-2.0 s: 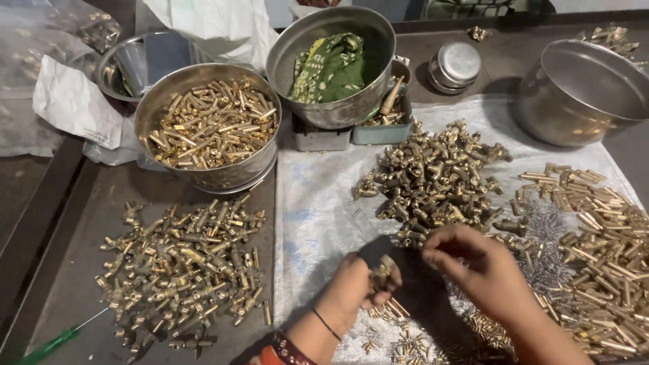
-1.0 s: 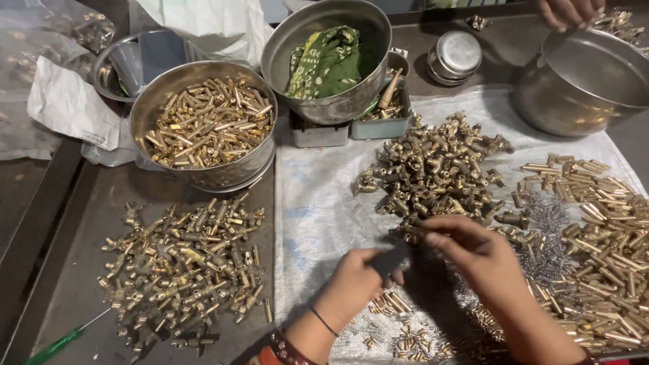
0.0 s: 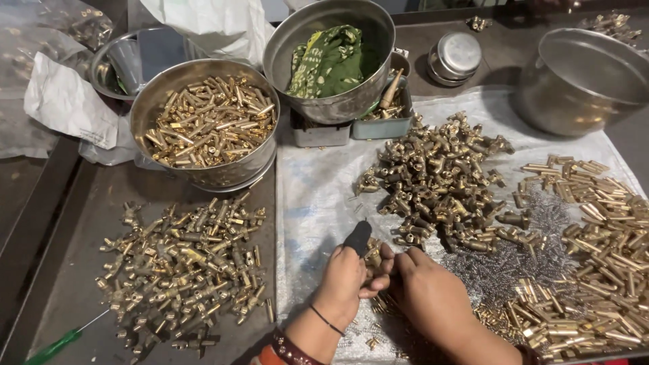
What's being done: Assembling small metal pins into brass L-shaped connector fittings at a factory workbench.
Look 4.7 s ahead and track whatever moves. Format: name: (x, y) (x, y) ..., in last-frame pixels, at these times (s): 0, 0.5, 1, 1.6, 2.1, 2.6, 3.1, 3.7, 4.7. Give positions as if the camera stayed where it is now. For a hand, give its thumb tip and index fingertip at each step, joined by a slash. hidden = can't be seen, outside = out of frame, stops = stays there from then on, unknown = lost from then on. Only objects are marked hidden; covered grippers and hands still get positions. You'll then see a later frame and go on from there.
brass L-shaped fitting: (373, 254) (383, 267) (389, 278) (390, 269) hidden hidden hidden hidden hidden
brass L-shaped fitting: hidden hidden hidden hidden hidden (403, 250) (367, 236) (370, 238) (409, 282)
left hand: (364, 226)/(385, 255) (371, 232)/(386, 259) (387, 259)/(400, 270) (383, 248)/(399, 242) (393, 278)/(397, 252) (395, 275)/(403, 251) (374, 257)/(387, 228) (375, 255)/(388, 230) (418, 303)/(422, 297)
right hand: (402, 287)/(401, 269) (403, 264)/(405, 251) (407, 277)/(411, 266) (415, 240)/(413, 225) (389, 216)/(382, 202) (437, 255)/(434, 242) (415, 282)/(416, 270) (418, 295)/(425, 276) (428, 274)/(419, 265)

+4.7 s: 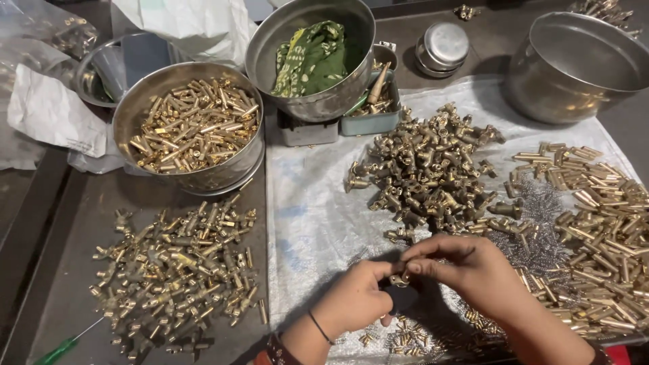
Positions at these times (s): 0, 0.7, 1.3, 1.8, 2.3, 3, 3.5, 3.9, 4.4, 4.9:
brass L-shaped fitting: (399, 277) (352, 251) (363, 254) (358, 253) (366, 265) hidden hidden hidden hidden hidden
brass L-shaped fitting: (400, 235) (400, 235) (400, 235) (400, 235) (400, 235) (400, 235) (394, 231) (381, 243) (347, 237) (382, 260)
left hand: (408, 298)/(412, 292) (347, 223)/(365, 248) (359, 228)/(376, 251) (352, 232)/(370, 255) (361, 232)/(376, 258) (376, 262)/(388, 270) (363, 250)/(379, 248) (375, 269)/(369, 220) (361, 245)/(362, 229) (390, 273)/(394, 245)
right hand: (416, 269)/(407, 260) (387, 291)/(376, 277) (381, 272)/(385, 257) (388, 280)/(382, 266) (388, 272)/(380, 254) (390, 284)/(398, 268) (399, 241)/(397, 228) (397, 248)/(397, 231) (383, 272)/(377, 252) (405, 266)/(404, 255)

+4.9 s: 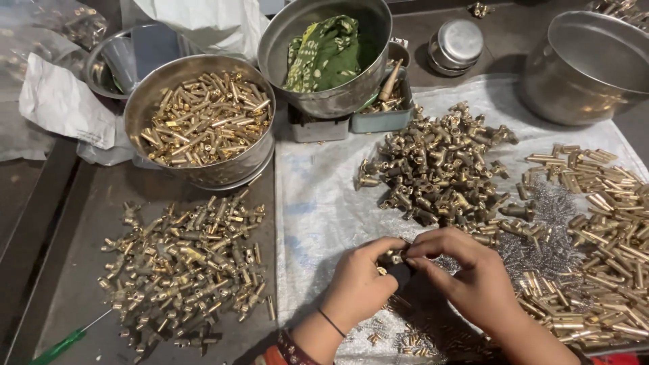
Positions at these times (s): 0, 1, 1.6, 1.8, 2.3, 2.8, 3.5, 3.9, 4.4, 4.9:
brass L-shaped fitting: (391, 259) (396, 267) (398, 273) (399, 275) (398, 272) (369, 251) (381, 261) (383, 269) hidden hidden
left hand: (399, 272)/(404, 244) (405, 283)/(409, 265) (404, 280)/(412, 280) (411, 292)/(420, 281) (396, 258)/(407, 270) (367, 225)/(384, 245) (372, 237)/(391, 257) (377, 252)/(395, 254) (395, 256)/(400, 257) (398, 275)/(413, 262)
right hand: (415, 265)/(414, 254) (430, 251)/(425, 243) (430, 275)/(414, 256) (422, 275)/(418, 260) (432, 261)/(430, 253) (413, 248)/(402, 234) (404, 269)/(402, 258) (399, 269)/(399, 254) (472, 228)/(474, 212) (462, 234)/(469, 222)

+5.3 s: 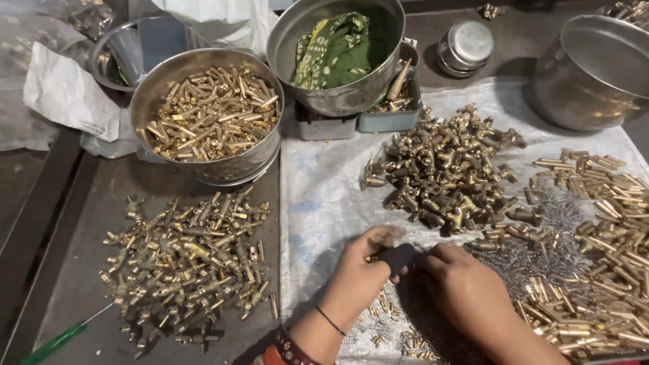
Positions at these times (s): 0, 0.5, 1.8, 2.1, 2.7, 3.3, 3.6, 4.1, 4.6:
brass L-shaped fitting: (385, 242) (398, 264) (398, 266) (397, 271) (376, 246) (384, 253) (387, 254) (374, 243) (373, 235)
left hand: (401, 254)/(404, 235) (408, 278)/(417, 258) (411, 277)/(414, 259) (416, 285)/(416, 268) (369, 220)/(388, 242) (378, 228)/(389, 244) (377, 235)/(390, 242) (367, 222)/(382, 236) (363, 221)/(381, 229)
right hand: (426, 281)/(418, 260) (429, 265)/(426, 250) (429, 254)/(421, 242) (420, 269)/(416, 252) (414, 266)/(414, 251) (406, 261)/(405, 249) (402, 260)/(405, 248) (442, 244)/(432, 242) (450, 156)/(448, 134)

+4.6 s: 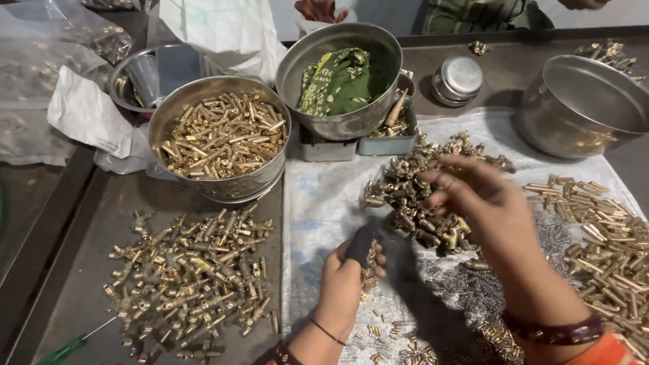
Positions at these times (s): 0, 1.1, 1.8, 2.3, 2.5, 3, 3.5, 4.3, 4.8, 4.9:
brass L-shaped fitting: (372, 253) (364, 260) (376, 274) (378, 286) (374, 305) hidden hidden hidden hidden hidden
brass L-shaped fitting: hidden hidden hidden hidden hidden hidden (373, 310) (387, 326) (412, 320) (419, 298)
left hand: (362, 240)/(379, 248) (352, 231)/(377, 252) (371, 251)/(383, 257) (371, 264)/(378, 272) (368, 289)/(383, 286) (236, 266)/(230, 240) (380, 330)/(387, 303) (401, 345)/(406, 329) (423, 342)/(434, 326) (426, 324)/(438, 297)
right hand: (445, 179)/(442, 159) (379, 318)/(378, 305) (391, 278)/(391, 266) (397, 289)/(398, 281) (396, 309)/(398, 300) (488, 258)/(494, 246) (416, 313)/(410, 293) (473, 248)/(470, 235) (488, 256)/(479, 238) (479, 260)/(478, 246)

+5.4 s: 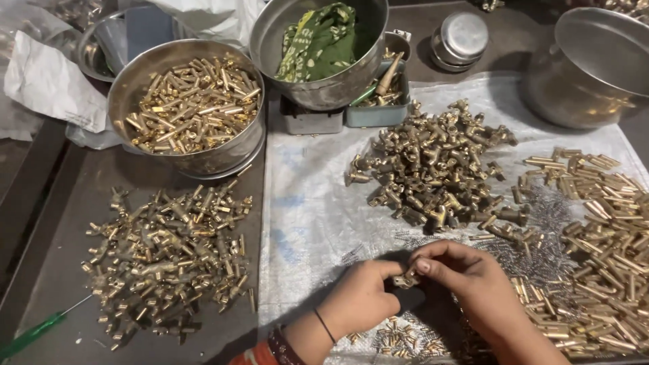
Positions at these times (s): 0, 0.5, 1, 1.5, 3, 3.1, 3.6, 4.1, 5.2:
brass L-shaped fitting: (407, 278) (397, 281) (378, 268) (383, 266) hidden hidden hidden hidden hidden
brass L-shaped fitting: hidden hidden hidden hidden (369, 248) (376, 250) (390, 268) (381, 257) hidden
left hand: (398, 301)/(409, 286) (395, 271)/(403, 281) (379, 244)/(390, 267) (367, 255)/(375, 264) (378, 268)/(388, 245) (381, 267)/(392, 254) (392, 287)/(402, 273) (391, 270)/(394, 256) (405, 275)/(406, 289)
right hand: (424, 266)/(417, 261) (431, 271)/(427, 257) (418, 283)/(417, 270) (401, 277)/(403, 263) (399, 287)/(402, 270) (402, 283)/(407, 262) (417, 265)/(414, 252) (487, 240)/(493, 227) (410, 287)/(412, 270)

